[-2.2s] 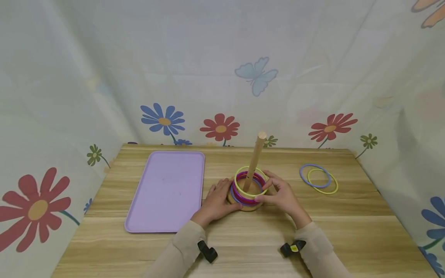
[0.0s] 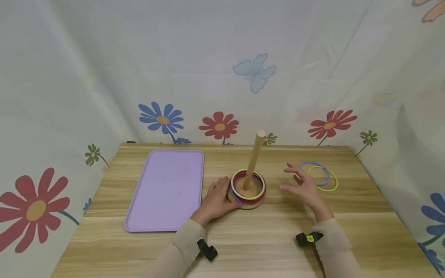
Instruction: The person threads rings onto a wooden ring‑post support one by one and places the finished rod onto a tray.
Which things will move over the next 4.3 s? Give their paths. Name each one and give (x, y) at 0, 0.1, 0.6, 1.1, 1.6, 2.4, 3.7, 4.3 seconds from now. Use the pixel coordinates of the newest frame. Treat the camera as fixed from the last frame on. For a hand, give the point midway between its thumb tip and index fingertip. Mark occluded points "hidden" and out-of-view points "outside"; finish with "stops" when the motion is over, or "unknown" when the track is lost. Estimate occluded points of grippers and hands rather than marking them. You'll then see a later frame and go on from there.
blue plastic ring: (315, 173) (315, 173) (315, 173) (314, 173) (315, 174) (317, 173) (319, 168) (321, 159)
right hand: (276, 178) (281, 177) (309, 173) (314, 179) (311, 185) (313, 182) (313, 179) (317, 172)

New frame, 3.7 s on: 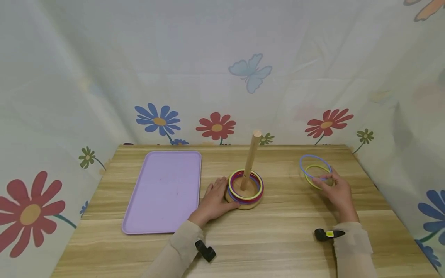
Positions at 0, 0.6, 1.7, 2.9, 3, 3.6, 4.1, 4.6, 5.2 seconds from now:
blue plastic ring: (316, 167) (318, 158) (318, 145) (312, 130) (310, 130) (305, 127) (292, 125) (279, 128) (264, 136)
right hand: (311, 178) (314, 171) (316, 159) (311, 147) (311, 147) (307, 144) (295, 142) (284, 145) (270, 153)

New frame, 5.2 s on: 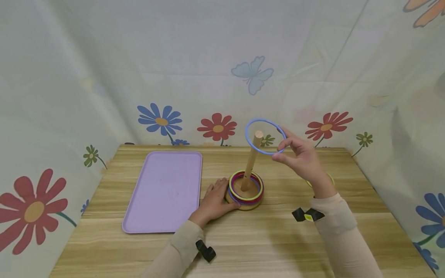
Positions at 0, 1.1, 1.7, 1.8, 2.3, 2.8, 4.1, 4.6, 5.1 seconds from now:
blue plastic ring: (265, 137) (250, 161) (247, 173) (247, 175) (247, 179) (246, 181) stops
right hand: (271, 154) (254, 176) (251, 186) (251, 187) (250, 191) (249, 193) (281, 177) (313, 175) (317, 184)

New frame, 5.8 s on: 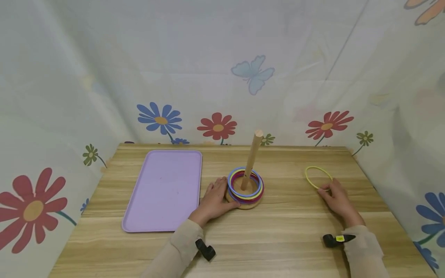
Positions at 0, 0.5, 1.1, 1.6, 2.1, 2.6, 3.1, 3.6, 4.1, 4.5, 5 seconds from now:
yellow plastic ring: (319, 178) (324, 176) (321, 183) (321, 184) (323, 182) (324, 185) (325, 186) (326, 186) (324, 179) (324, 175) (324, 167)

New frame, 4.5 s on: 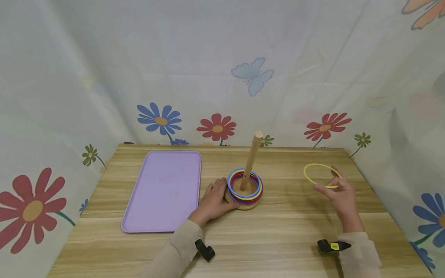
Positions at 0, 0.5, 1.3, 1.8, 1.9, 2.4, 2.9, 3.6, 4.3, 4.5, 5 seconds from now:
yellow plastic ring: (323, 175) (322, 167) (320, 156) (317, 151) (317, 150) (317, 144) (313, 137) (302, 129) (284, 127) (276, 128) (265, 136)
right hand: (314, 187) (313, 180) (312, 170) (310, 165) (310, 164) (312, 158) (308, 152) (300, 144) (283, 145) (277, 147) (266, 154)

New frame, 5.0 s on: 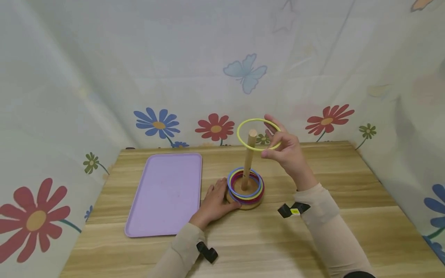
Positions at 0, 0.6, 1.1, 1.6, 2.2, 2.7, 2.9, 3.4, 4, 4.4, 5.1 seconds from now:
yellow plastic ring: (259, 134) (253, 149) (251, 157) (250, 166) (247, 176) (239, 182) stops
right hand: (262, 153) (257, 166) (254, 172) (251, 175) (243, 175) (242, 177) (242, 179) (240, 172) (241, 166) stops

